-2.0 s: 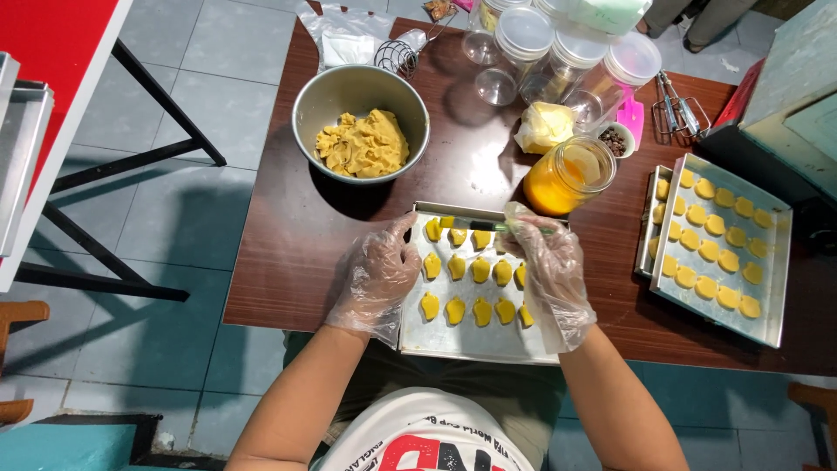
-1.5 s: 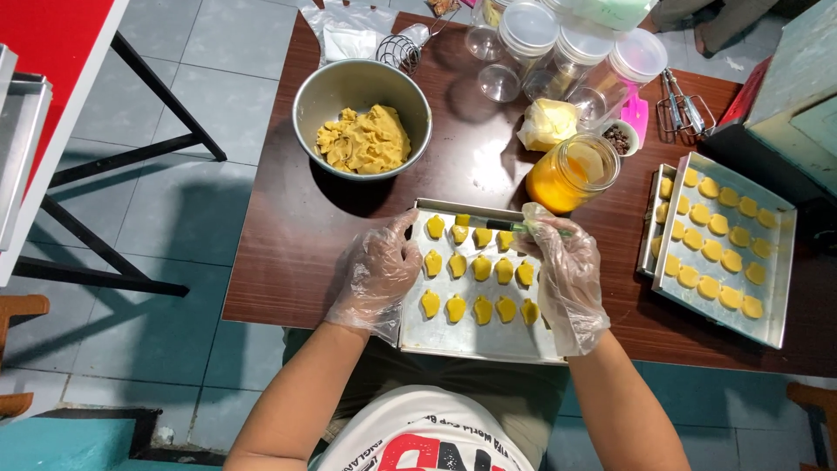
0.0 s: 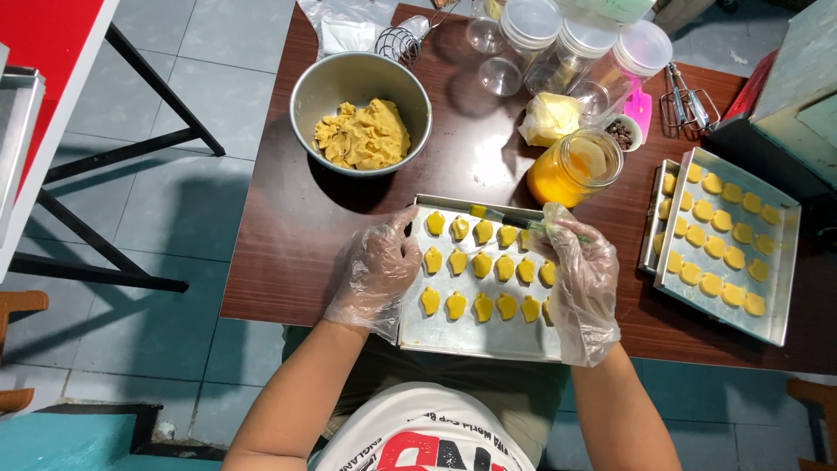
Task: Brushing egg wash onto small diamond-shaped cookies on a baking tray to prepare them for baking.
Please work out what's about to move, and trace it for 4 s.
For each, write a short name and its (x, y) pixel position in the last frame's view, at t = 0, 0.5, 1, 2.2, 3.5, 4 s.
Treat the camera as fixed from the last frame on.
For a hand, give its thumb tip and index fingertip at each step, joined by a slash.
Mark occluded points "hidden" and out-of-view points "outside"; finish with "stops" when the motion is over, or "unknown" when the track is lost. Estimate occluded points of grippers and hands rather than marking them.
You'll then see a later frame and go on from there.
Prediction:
green-handled pastry brush: (530, 224) (527, 231) (514, 235) (513, 247) (536, 239) (538, 238)
right hand: (556, 228)/(558, 220) (551, 230)/(552, 225) (537, 233)/(539, 227) (532, 246)/(531, 239) (561, 239)/(562, 233) (563, 245)/(565, 238)

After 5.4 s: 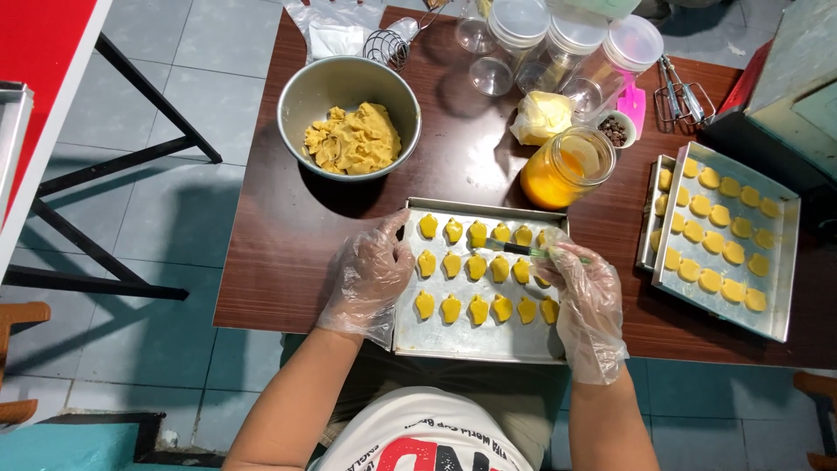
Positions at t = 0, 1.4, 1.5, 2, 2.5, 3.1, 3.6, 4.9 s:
green-handled pastry brush: (534, 251) (553, 244) (558, 246) (554, 251) (556, 254) (553, 264) (561, 262) (571, 255)
right hand: (556, 253)/(559, 249) (578, 248)/(583, 246) (585, 248)/(588, 247) (577, 256)/(579, 251) (583, 259)/(589, 258) (581, 270)/(584, 263) (590, 268)/(596, 263) (597, 257)/(605, 259)

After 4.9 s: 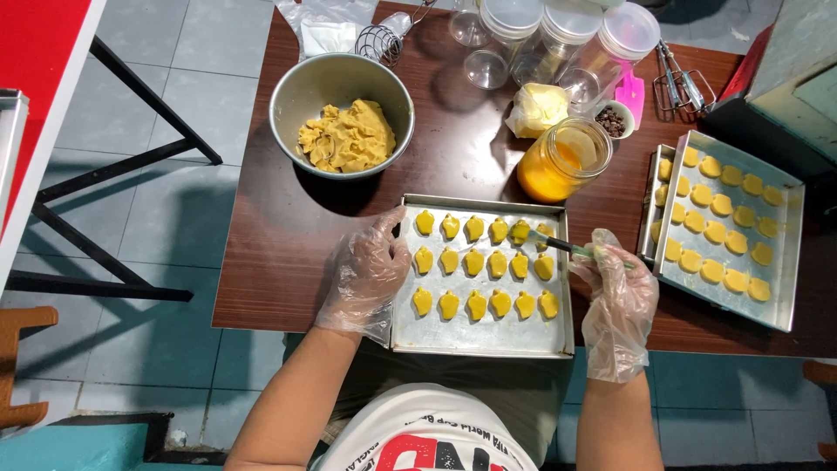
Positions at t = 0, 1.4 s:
green-handled pastry brush: (570, 247) (589, 247)
right hand: (597, 249)/(605, 251) (626, 251)/(624, 239)

